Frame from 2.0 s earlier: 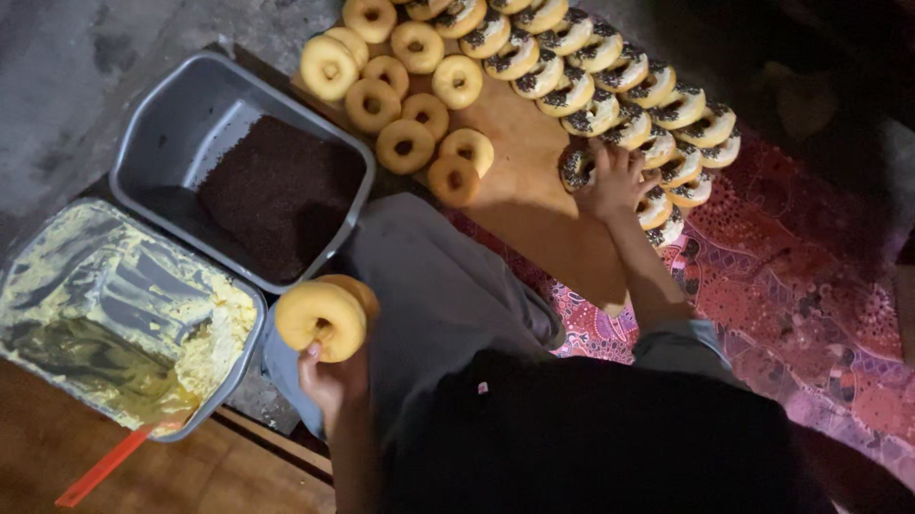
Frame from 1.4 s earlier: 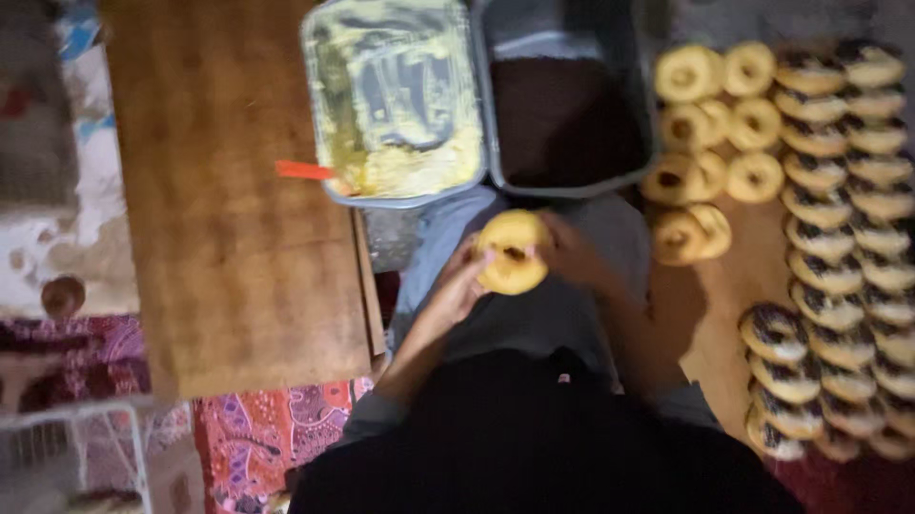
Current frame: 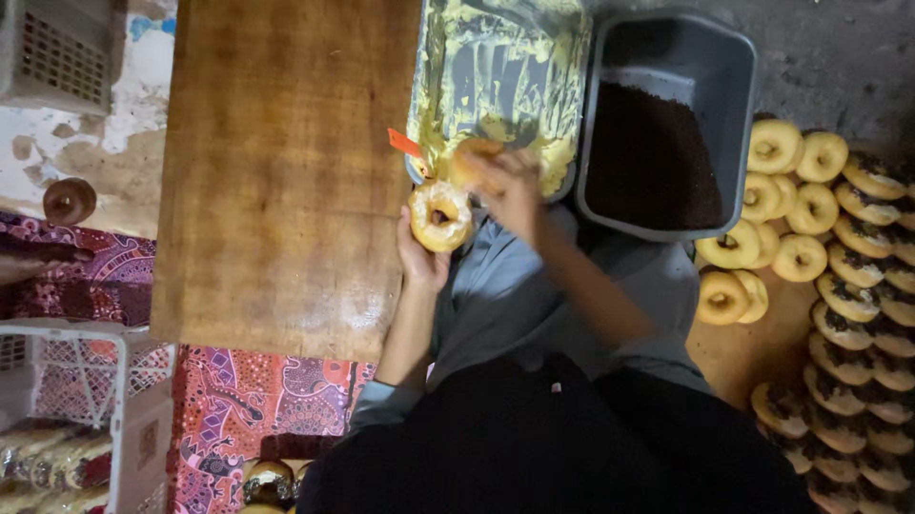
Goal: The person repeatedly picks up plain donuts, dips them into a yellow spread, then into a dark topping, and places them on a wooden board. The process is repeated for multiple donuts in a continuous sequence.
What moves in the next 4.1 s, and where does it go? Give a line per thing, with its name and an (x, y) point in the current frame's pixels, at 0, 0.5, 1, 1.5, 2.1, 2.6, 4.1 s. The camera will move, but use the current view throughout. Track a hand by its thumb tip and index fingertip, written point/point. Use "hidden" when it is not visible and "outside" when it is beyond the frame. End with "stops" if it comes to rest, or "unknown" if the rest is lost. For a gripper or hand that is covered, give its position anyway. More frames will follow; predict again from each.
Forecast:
ring donut: (478, 166) (496, 168) (472, 213) (502, 219) (453, 221) (499, 191) (810, 394)
ring donut: (440, 217) (447, 225) (438, 223) (471, 219) (433, 233) (459, 236) (641, 262)
left hand: (403, 213)/(432, 195) (406, 214)/(434, 197) (412, 216)/(438, 196) (450, 226)/(473, 197) (415, 224)/(444, 202) (422, 227)/(451, 208) (634, 250)/(659, 228)
right hand: (477, 194)/(474, 163) (471, 190)/(468, 161) (478, 236)/(467, 198) (498, 232)/(513, 195) (471, 238)/(468, 222) (492, 214)/(504, 183) (853, 435)/(859, 430)

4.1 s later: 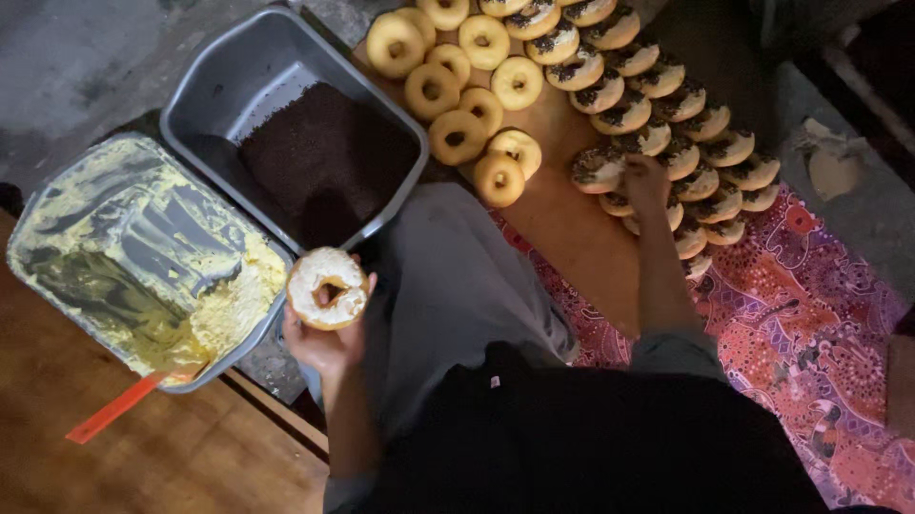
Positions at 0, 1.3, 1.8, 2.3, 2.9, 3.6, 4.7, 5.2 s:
ring donut: (327, 288) (426, 196) (575, 154) (579, 153) (566, 145) stops
ring donut: (516, 83) (516, 83) (516, 83) (516, 83) (516, 83) (475, 50) (229, 289) (223, 323)
ring donut: (483, 41) (483, 41) (483, 41) (483, 41) (483, 41) hidden (213, 411) (221, 403)
left hand: (283, 311)/(300, 261) (214, 374)/(236, 350) (253, 330)/(274, 307) (258, 331)/(279, 309) (250, 335)/(267, 312) (228, 354)/(242, 329) (191, 449)/(196, 411) (194, 437)/(197, 400)
right hand: (635, 171)/(638, 160) (432, 175)/(418, 169) (603, 147)/(607, 135) (589, 203)/(615, 143) (551, 155)/(587, 107) (456, 28)/(483, 23) (196, 334)/(170, 337) (191, 397)/(162, 397)

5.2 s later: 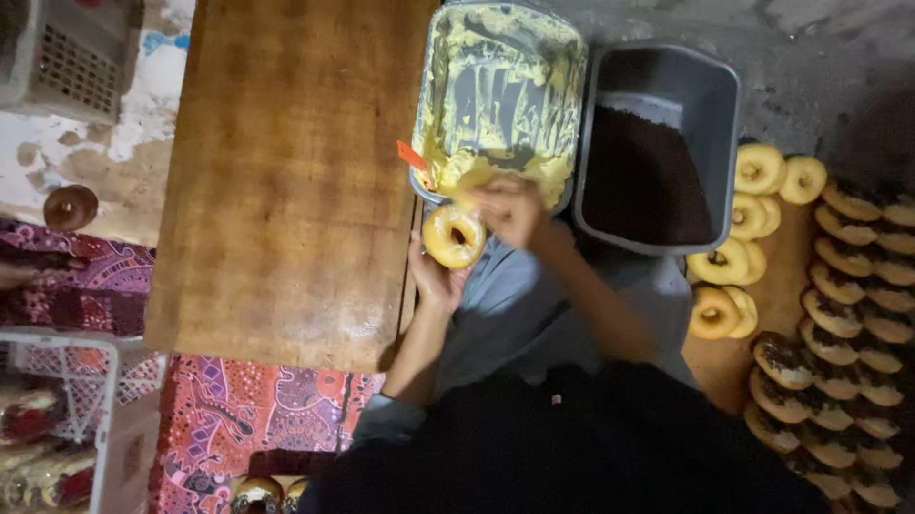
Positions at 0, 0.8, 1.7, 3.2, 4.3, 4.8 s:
ring donut: (479, 186) (460, 205) (466, 224) (672, 259) (802, 345) (802, 345)
ring donut: (453, 236) (443, 235) (441, 244) (504, 240) (653, 196) (647, 227)
left hand: (417, 233)/(445, 216) (414, 227)/(447, 212) (422, 225)/(457, 211) (503, 225)/(532, 214) (520, 240)/(536, 237) (480, 232)/(499, 227)
right hand: (472, 218)/(465, 198) (478, 235)/(468, 209) (483, 246)/(476, 219) (734, 269)/(727, 253) (697, 198)/(687, 189) (703, 219)/(684, 204)

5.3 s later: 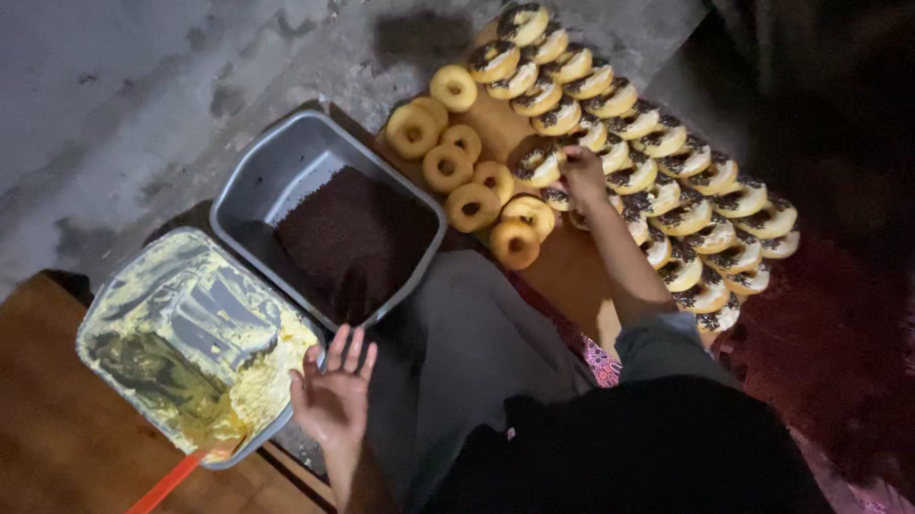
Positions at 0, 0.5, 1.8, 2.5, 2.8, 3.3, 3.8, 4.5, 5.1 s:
ring donut: (448, 167) (448, 167) (331, 419) (258, 448) (232, 407) (256, 450) (294, 400) (230, 419) (306, 380)
ring donut: (453, 89) (453, 89) (298, 481) (248, 492) (240, 476) (245, 497) (233, 475) (243, 494) (297, 436)
left hand: (291, 373)/(316, 351) (296, 374)/(320, 348) (261, 491)/(266, 460) (216, 512)/(225, 473) (216, 513)/(224, 475) outside/(218, 480) (242, 495)/(247, 476) outside/(217, 480) (257, 464)/(273, 422)
right hand: (561, 160)/(562, 146) (474, 115)/(484, 102) (312, 477)/(274, 469) (219, 487)/(186, 501) (224, 469)/(190, 479) (253, 484)/(207, 502) (255, 421)/(257, 413) (219, 504)/(178, 492) (284, 430)/(266, 404)

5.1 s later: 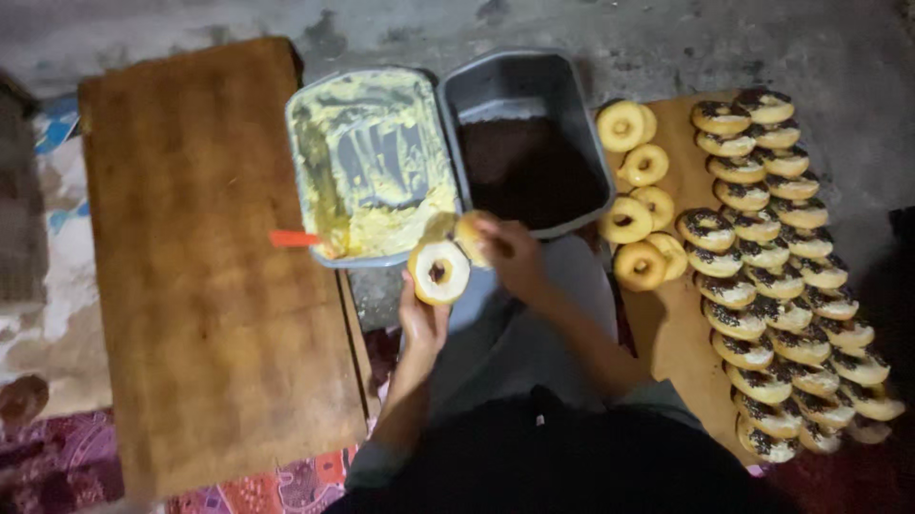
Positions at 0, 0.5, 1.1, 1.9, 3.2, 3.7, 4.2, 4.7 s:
ring donut: (476, 237) (518, 198) (705, 206) (733, 188) stops
ring donut: (439, 271) (442, 255) (525, 234) (560, 249) (743, 160) (735, 158) (728, 155) (728, 155)
ring donut: (620, 127) (620, 127) (620, 127) (620, 127) (620, 127) (620, 127) (633, 129) (566, 211)
ring donut: (645, 123) (645, 123) (645, 123) (645, 123) (645, 123) (645, 123) (657, 118) (587, 226)
left hand: (404, 268)/(427, 249) (403, 267)/(427, 245) (474, 242)/(495, 221) (498, 257)/(510, 257) (393, 278)/(404, 277) (397, 272)/(410, 273) (396, 273)/(407, 267) (482, 257)/(495, 262)
right hand: (467, 252)/(468, 225) (508, 202)/(502, 192) (721, 228)/(730, 202) (566, 234)/(553, 231) (749, 166)/(757, 164) (695, 142)/(707, 132) (656, 112)/(672, 103) (566, 215)/(583, 203)

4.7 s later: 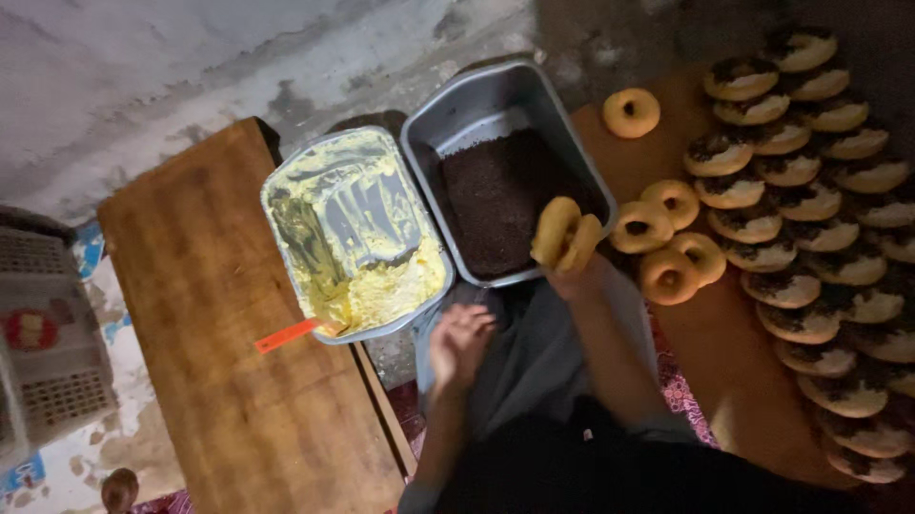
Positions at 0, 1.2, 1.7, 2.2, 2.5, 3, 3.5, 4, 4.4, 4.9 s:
ring donut: (555, 231) (543, 217) (450, 291) (440, 231) (482, 255) (502, 242) (435, 291) (428, 300) stops
ring donut: (580, 244) (569, 234) (466, 315) (379, 343) (380, 366) (399, 343) (373, 334) (374, 346) (378, 347) (383, 348)
left hand: (444, 316)/(459, 319) (439, 308)/(454, 302) (461, 332)/(430, 299) (363, 359)/(378, 334) (333, 376)/(366, 342) (373, 359)/(394, 335) (398, 351)/(386, 326) (407, 359)/(388, 337) (415, 369)/(394, 343) (415, 369)/(395, 344)
right hand: (543, 246)/(558, 232) (548, 234)/(544, 220) (483, 302)/(476, 268) (436, 236)/(441, 217) (521, 218)/(491, 222) (542, 212)/(509, 219) (437, 348)/(432, 328) (410, 368)/(408, 336) (420, 355)/(418, 329) (428, 343)/(425, 327)

